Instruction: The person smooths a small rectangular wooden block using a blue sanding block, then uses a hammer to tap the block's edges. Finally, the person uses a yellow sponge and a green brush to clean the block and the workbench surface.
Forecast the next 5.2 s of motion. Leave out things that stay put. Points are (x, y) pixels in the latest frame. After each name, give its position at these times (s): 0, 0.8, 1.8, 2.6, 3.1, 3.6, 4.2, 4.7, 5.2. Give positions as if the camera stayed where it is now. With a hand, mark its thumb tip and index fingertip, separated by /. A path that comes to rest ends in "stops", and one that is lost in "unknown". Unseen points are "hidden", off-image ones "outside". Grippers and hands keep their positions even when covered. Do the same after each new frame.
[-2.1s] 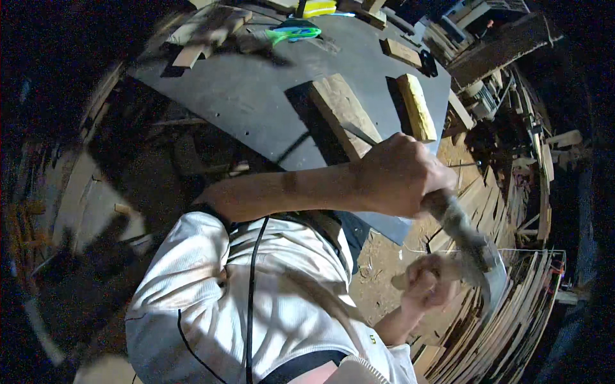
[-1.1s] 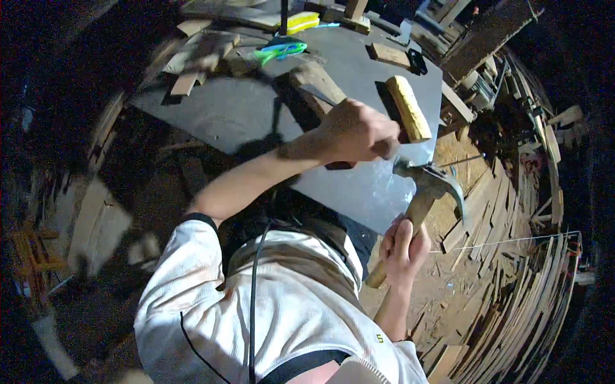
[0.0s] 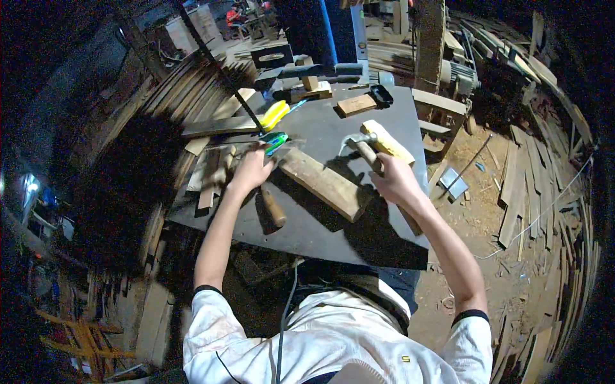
claw hammer with wooden handle: (381, 173) (367, 172) stops
rectangular brown wooden block: (323, 183) (323, 183) (323, 183) (318, 184) (294, 183) (306, 177) (303, 185) (306, 190) (292, 195)
yellow sanding block: (275, 115) (282, 109) (331, 115) (378, 143) (319, 168) (335, 161) (325, 159) (319, 158) (299, 167)
left hand: (275, 159)/(267, 153) (290, 120)/(278, 105) (321, 125)/(317, 114) (292, 195)/(289, 167) (307, 190)/(272, 160) (322, 182)/(296, 149) (308, 192)/(281, 154) (310, 209)/(275, 162) (302, 207)/(267, 164)
right hand: (374, 173)/(378, 164) (353, 173)/(364, 163) (350, 160)/(363, 137) (371, 135)/(377, 128) (322, 175)/(329, 136) (333, 163)/(338, 145) (322, 162)/(327, 148) (312, 163)/(315, 147) (307, 173)/(318, 147)

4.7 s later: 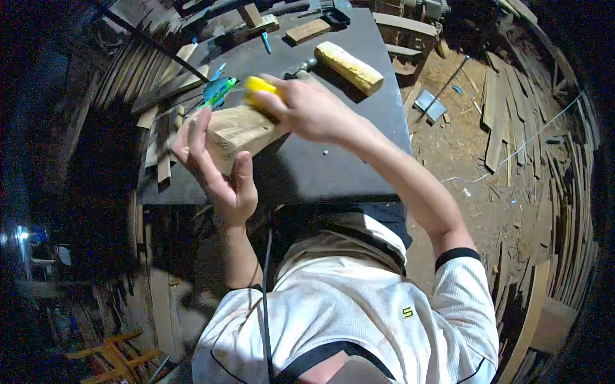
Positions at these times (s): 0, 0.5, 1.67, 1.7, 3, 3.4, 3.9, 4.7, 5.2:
rectangular brown wooden block: (245, 132) (228, 143) (221, 131) (225, 129) (194, 107) (200, 102) (201, 109) (203, 101) (215, 91)
yellow sanding block: (262, 93) (239, 109) (238, 94) (244, 89) (211, 81) (240, 84) (214, 66) (218, 70) (262, 67)
left hand: (254, 155)/(202, 111) (244, 155)/(196, 116) (229, 137)/(184, 102) (234, 138)/(186, 106) (161, 89)/(163, 95) (158, 85)/(164, 93) (160, 73)/(169, 84) (160, 59)/(176, 83) (200, 54)/(192, 33)
right hand: (253, 101)/(257, 83) (249, 113)/(259, 82) (237, 94)/(242, 77) (244, 94)/(251, 80) (211, 94)/(222, 83) (231, 97)/(229, 87) (219, 73)/(233, 67) (226, 71)/(229, 61) (251, 54)/(265, 59)

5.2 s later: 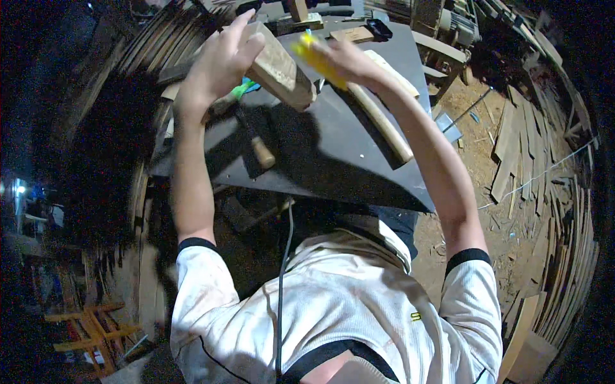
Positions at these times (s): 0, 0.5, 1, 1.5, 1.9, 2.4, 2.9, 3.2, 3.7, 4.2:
rectangular brown wooden block: (279, 69) (307, 74) (297, 75) (281, 69) (269, 74) (284, 78) (284, 94) (297, 87) (296, 88) (305, 92)
yellow sanding block: (318, 60) (331, 67) (336, 46) (317, 77) (300, 59) (306, 60) (323, 82) (339, 97) (318, 84) (323, 71)
left hand: (270, 29)/(262, 7) (308, 74)/(312, 11) (303, 65)/(303, 23) (263, 26)/(254, 32) (248, 23)/(246, 30) (266, 60)/(260, 17) (270, 69)/(270, 30) (275, 65)/outside (286, 55)/outside (305, 73)/(333, 1)
right hand: (313, 44)/(320, 52) (311, 50)/(329, 63) (330, 40)/(331, 57) (309, 71)/(317, 58) (308, 62)/(316, 44) (313, 48)/(313, 56) (318, 70)/(318, 80) (319, 81)/(326, 88) (315, 76)/(323, 79) (297, 48)/(301, 66)

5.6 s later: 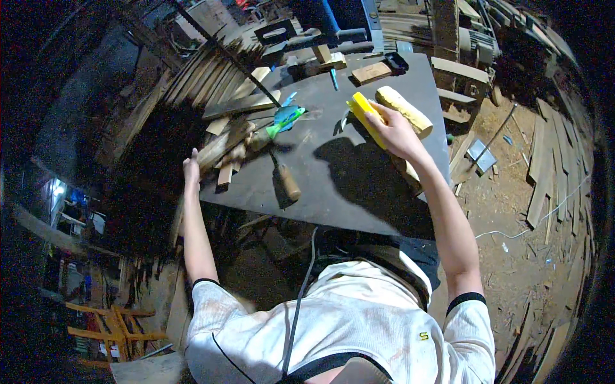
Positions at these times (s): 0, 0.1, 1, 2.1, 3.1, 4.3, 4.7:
claw hammer with wooden handle: (396, 158) (396, 158) (396, 158) (397, 119) (427, 98) (420, 101) (420, 101)
yellow sanding block: (366, 117) (363, 114) (222, 120) (246, 115) stops
green paintbrush: (277, 128) (277, 128) (277, 128) (285, 122) (246, 133) (331, 130) (302, 120)
left hand: (201, 143)/(200, 152) (201, 144)/(190, 148) (222, 124)/(218, 111) (291, 128)/(281, 118) (270, 142)/(261, 130) (284, 180)/(264, 157) (272, 177)/(265, 162)
right hand: (369, 115)/(374, 104) (363, 115)/(370, 100) (406, 123)/(407, 102) (391, 120)/(402, 116) (420, 96)/(431, 92) (348, 113)/(359, 116) (319, 107)/(327, 107)

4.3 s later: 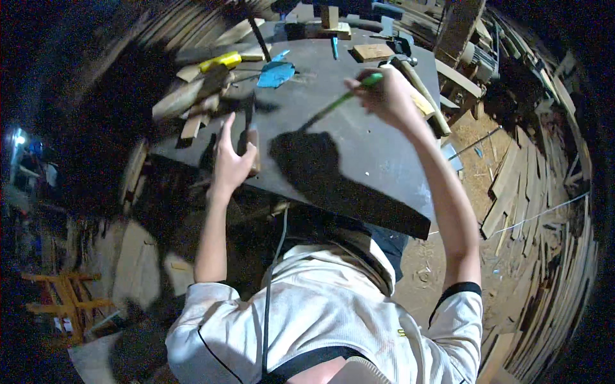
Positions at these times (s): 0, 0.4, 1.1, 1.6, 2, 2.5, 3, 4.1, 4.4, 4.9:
green paintbrush: (344, 98) (304, 78) (315, 91) (286, 100) (289, 88) (316, 95) (340, 110) (309, 171) (408, 169) (399, 165)
left hand: (251, 143)/(231, 113) (238, 138)/(232, 119) (239, 137)/(234, 121) (238, 137)/(232, 122) (238, 137)/(231, 122) (236, 135)/(230, 121) (240, 134)/(234, 121) (227, 136)/(227, 122) stops
right hand: (345, 83)/(354, 90) (311, 69)/(318, 71) (328, 74)/(334, 75) (300, 84)/(303, 84) (297, 76)/(307, 80) (327, 79)/(328, 81) (351, 86)/(348, 89) (344, 160)/(339, 147) (436, 159)/(429, 154) (424, 155)/(417, 150)

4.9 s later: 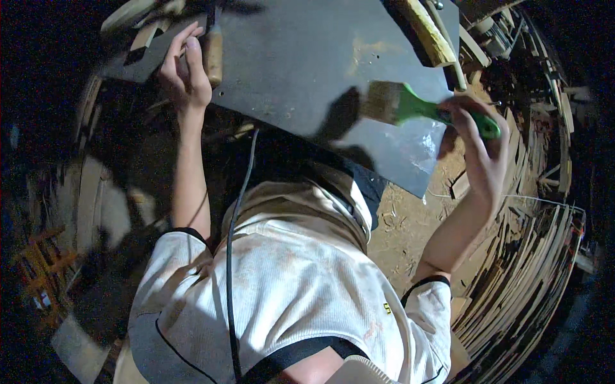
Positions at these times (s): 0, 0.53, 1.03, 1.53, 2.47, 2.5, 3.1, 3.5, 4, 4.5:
green paintbrush: (421, 108) (422, 51) (431, 48) (437, 52) (457, 86) (459, 82) (441, 55) (460, 98) (458, 90) (449, 113)
right hand: (452, 107)/(441, 97) (458, 47)/(443, 40) (460, 41)/(447, 41) (467, 49)/(453, 45) (473, 81)/(467, 82) (472, 73)/(466, 75) (468, 57)/(458, 57) (483, 94)/(474, 95) (479, 93)/(470, 89) (476, 114)/(466, 114)

